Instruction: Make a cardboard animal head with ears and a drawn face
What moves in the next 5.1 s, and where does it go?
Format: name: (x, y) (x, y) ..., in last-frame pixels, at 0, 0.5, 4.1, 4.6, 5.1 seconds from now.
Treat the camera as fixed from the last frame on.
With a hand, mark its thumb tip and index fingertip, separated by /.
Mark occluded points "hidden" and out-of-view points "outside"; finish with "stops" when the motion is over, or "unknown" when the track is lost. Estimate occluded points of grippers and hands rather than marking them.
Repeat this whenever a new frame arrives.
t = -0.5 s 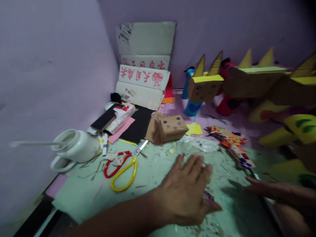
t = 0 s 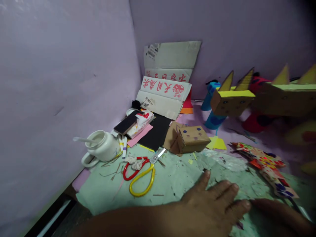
white tape roll: hidden hidden outside hidden (267, 185)
left hand: outside/(251, 203) outside unknown

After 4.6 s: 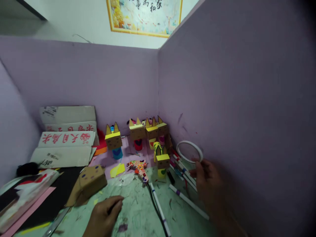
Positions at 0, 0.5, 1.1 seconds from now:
white tape roll: (190, 152) (110, 191) (110, 202)
left hand: (123, 202)/(125, 201) (98, 192)/(108, 188) (104, 200)/(108, 201)
right hand: (196, 160)/(195, 160) (114, 193)/(122, 194) (114, 208)/(117, 196)

